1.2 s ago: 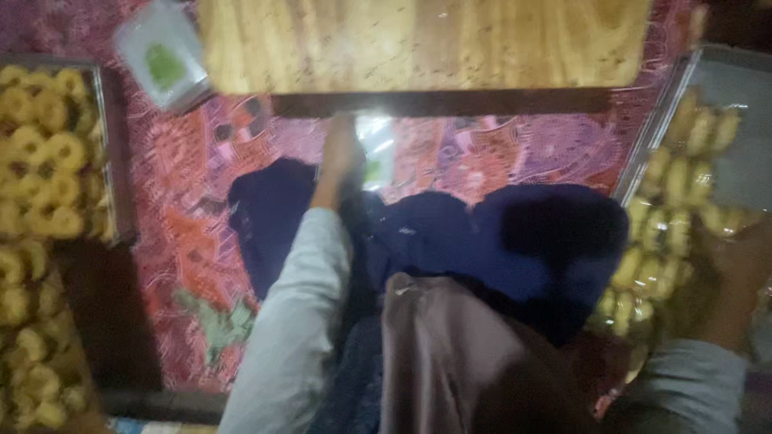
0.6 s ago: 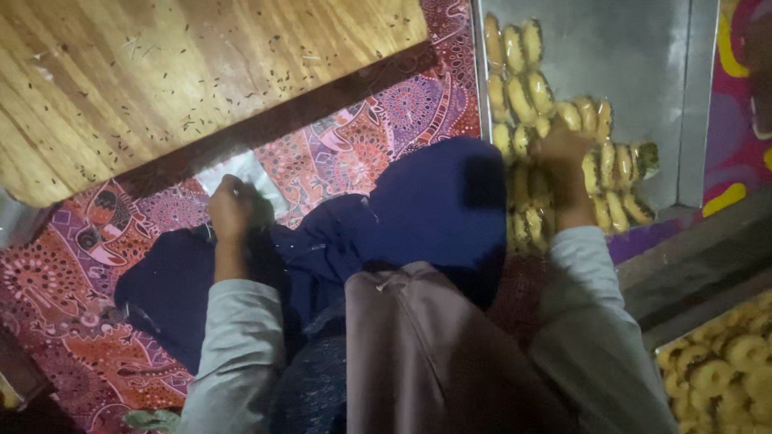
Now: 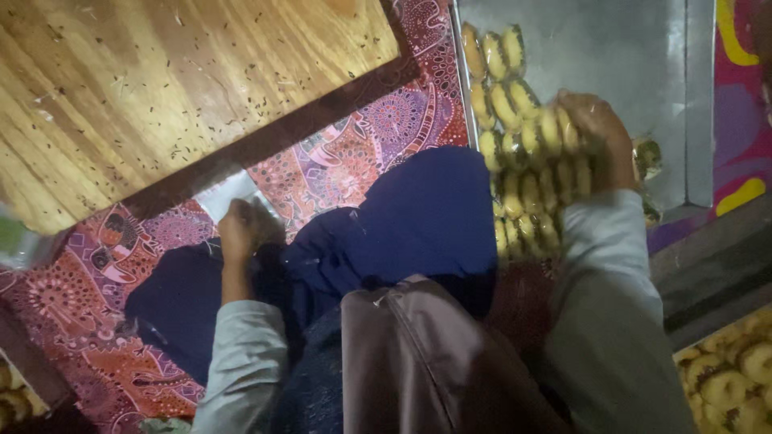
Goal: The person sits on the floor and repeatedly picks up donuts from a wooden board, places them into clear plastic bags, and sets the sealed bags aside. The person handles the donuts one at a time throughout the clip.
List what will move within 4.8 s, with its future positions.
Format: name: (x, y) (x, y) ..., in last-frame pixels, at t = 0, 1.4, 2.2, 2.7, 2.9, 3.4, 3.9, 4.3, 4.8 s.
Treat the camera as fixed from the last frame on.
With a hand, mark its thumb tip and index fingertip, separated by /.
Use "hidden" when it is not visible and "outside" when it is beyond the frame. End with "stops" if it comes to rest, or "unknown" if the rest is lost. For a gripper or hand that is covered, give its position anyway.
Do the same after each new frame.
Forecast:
donut with chocolate sprinkles and white topping: hidden hidden hidden outside outside outside (80, 323) (153, 384) (207, 402)
clear plastic bag with green logo: (238, 203) (229, 214) (165, 277) outside outside (19, 266) (84, 316) (161, 375) (209, 395)
bunch of bagged donuts: (555, 128) (560, 150) stops
left hand: (252, 206)/(246, 210) (252, 216)/(247, 209) (182, 222)/(170, 216) (15, 254)/(5, 254) outside (42, 278)/(29, 264) (138, 308)/(117, 306) (178, 377)/(167, 377) (196, 382)/(191, 372)
right hand: (562, 99)/(562, 108) (517, 113)/(510, 112) (201, 236)/(172, 233) (13, 95)/outside outside (55, 260)/(15, 216) (118, 315)/(67, 289) (171, 371)/(156, 356) (182, 423)/(149, 430)

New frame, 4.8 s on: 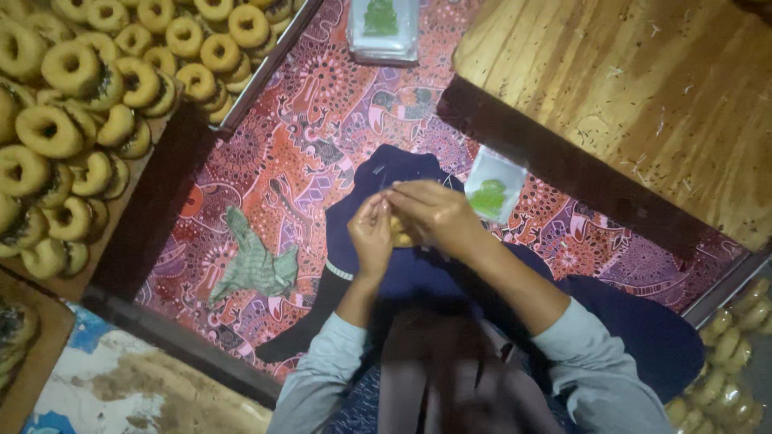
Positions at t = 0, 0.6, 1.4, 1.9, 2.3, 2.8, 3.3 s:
donut with chocolate sprinkles and white topping: (403, 227) (422, 222) (502, 205) (564, 232) stops
clear plastic bag with green logo: (403, 223) (419, 220) (499, 205) (564, 232) stops
clear plastic bag with green logo: (493, 186) (493, 186) (493, 186) (511, 169) (536, 163) (560, 108) (572, 61)
left hand: (386, 201)/(391, 191) (394, 199)/(376, 185) (496, 199)/(495, 193) (522, 177)/(521, 151) (533, 148)/(537, 144) (552, 97)/(561, 83) (560, 34)/(562, 21)
right hand: (402, 221)/(394, 198) (441, 221)/(432, 203) (527, 195)/(523, 194) (534, 174)/(532, 170) (559, 164)/(559, 146) (588, 96)/(592, 84) (638, 47)/(640, 34)

